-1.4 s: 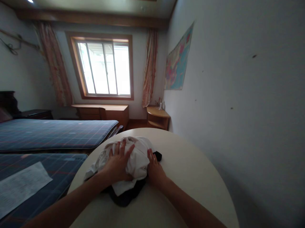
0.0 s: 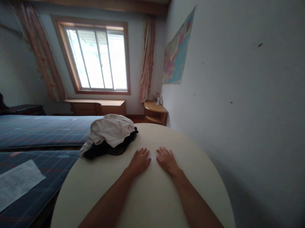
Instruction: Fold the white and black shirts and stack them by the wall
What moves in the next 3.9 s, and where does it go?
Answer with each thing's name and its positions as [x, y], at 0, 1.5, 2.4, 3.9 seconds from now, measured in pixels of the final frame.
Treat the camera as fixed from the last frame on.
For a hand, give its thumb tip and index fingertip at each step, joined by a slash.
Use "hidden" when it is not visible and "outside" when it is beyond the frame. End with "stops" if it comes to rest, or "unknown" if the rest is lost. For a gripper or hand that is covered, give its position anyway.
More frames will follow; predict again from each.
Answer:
white T-shirt: [114, 129] [114, 129] [113, 128] [146, 149]
left hand: [150, 159]/[150, 152] [149, 161]/[150, 152] [115, 136]/[104, 130] [140, 143]/[142, 134]

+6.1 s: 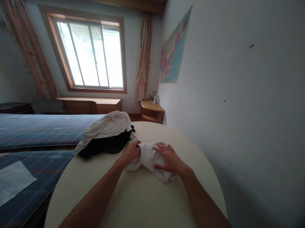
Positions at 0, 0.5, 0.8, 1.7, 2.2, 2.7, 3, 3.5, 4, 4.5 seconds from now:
white T-shirt: [150, 158] [148, 179] [152, 178] [150, 174] [149, 163] [148, 163] [149, 161] [150, 162] [150, 155] [149, 155]
left hand: [141, 148]/[144, 146] [142, 150]/[137, 155] [144, 158]/[141, 151] [134, 156]/[132, 150] [135, 143]/[133, 136] [136, 153]/[136, 153] [133, 143]/[133, 140] [144, 160]/[147, 152] [132, 141]/[132, 138] [128, 138]/[126, 135]
right hand: [155, 166]/[153, 148] [165, 147]/[163, 156] [173, 143]/[174, 152] [167, 156]/[171, 150] [175, 143]/[177, 139] [174, 147]/[173, 146] [182, 143]/[184, 136] [162, 171]/[160, 164] [180, 147]/[176, 141] [173, 144]/[172, 143]

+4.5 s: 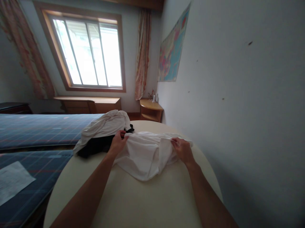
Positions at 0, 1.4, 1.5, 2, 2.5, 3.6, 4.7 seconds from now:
white T-shirt: [148, 153] [146, 153] [146, 153] [147, 152] [146, 153] [150, 172] [157, 184]
left hand: [127, 137]/[125, 134] [117, 148]/[113, 150] [117, 149]/[114, 150] [145, 172]/[145, 166] [137, 177]/[142, 176] [150, 203]/[158, 178] [142, 183]/[144, 174]
right hand: [172, 142]/[171, 141] [173, 157]/[171, 156] [173, 160]/[171, 158] [167, 163]/[167, 163] [164, 171]/[167, 173] [197, 180]/[189, 179] [176, 179]/[173, 172]

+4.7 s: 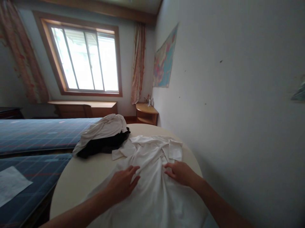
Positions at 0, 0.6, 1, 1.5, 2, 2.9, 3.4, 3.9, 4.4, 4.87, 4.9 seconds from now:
white T-shirt: [150, 177] [147, 176] [148, 174] [149, 172] [150, 177] [142, 176] [149, 175] [145, 177] [150, 173] stops
left hand: [137, 176]/[139, 169] [124, 156]/[125, 148] [136, 152]/[135, 150] [138, 152]/[137, 145] [143, 179]/[144, 166] [122, 137]/[125, 135] [140, 157]/[139, 149] [131, 162]/[128, 156] [142, 155]/[142, 146] [149, 171]/[152, 161] [149, 172]/[153, 161]
right hand: [166, 172]/[164, 167] [165, 156]/[167, 150] [162, 150]/[168, 147] [163, 147]/[166, 143] [161, 161]/[163, 152] [160, 154]/[163, 149] [160, 155]/[161, 149] [152, 167]/[155, 155] [161, 151]/[160, 148] [162, 157]/[166, 154] [161, 156]/[166, 154]

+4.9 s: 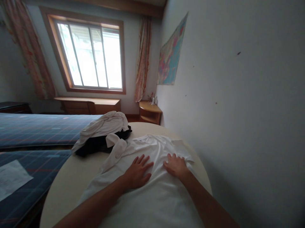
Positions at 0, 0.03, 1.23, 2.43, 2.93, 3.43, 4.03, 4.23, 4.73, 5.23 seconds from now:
white T-shirt: [150, 179] [150, 179] [150, 174] [153, 173] [153, 175] [150, 175] [151, 174] [151, 172] [149, 167] [149, 167]
left hand: [149, 175]/[154, 164] [149, 176]/[154, 164] [141, 147]/[138, 142] [146, 154]/[148, 146] [147, 155]/[147, 146] [147, 154]/[147, 146] [147, 154]/[145, 145] [148, 154]/[147, 145] [143, 146]/[140, 140] [144, 143]/[139, 140]
right hand: [164, 160]/[168, 157] [163, 159]/[169, 156] [160, 146]/[167, 141] [182, 135]/[181, 131] [169, 149]/[172, 143] [160, 150]/[161, 145] [159, 147]/[164, 142] [158, 145]/[165, 142] [154, 138]/[161, 135] [161, 140]/[166, 137]

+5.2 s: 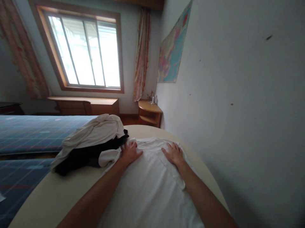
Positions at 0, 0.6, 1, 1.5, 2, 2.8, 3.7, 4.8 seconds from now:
white T-shirt: [149, 183] [151, 182] [153, 191] stops
left hand: [142, 152]/[137, 148] [143, 150]/[140, 142] [151, 166]/[148, 155] [146, 170]/[145, 158] [150, 173]/[150, 161] unknown
right hand: [162, 148]/[168, 143] [168, 147]/[170, 144] [160, 160]/[168, 152] [169, 160]/[173, 154] [176, 159]/[181, 154] [167, 159]/[167, 160] [170, 158]/[177, 153] [186, 157]/[189, 158]

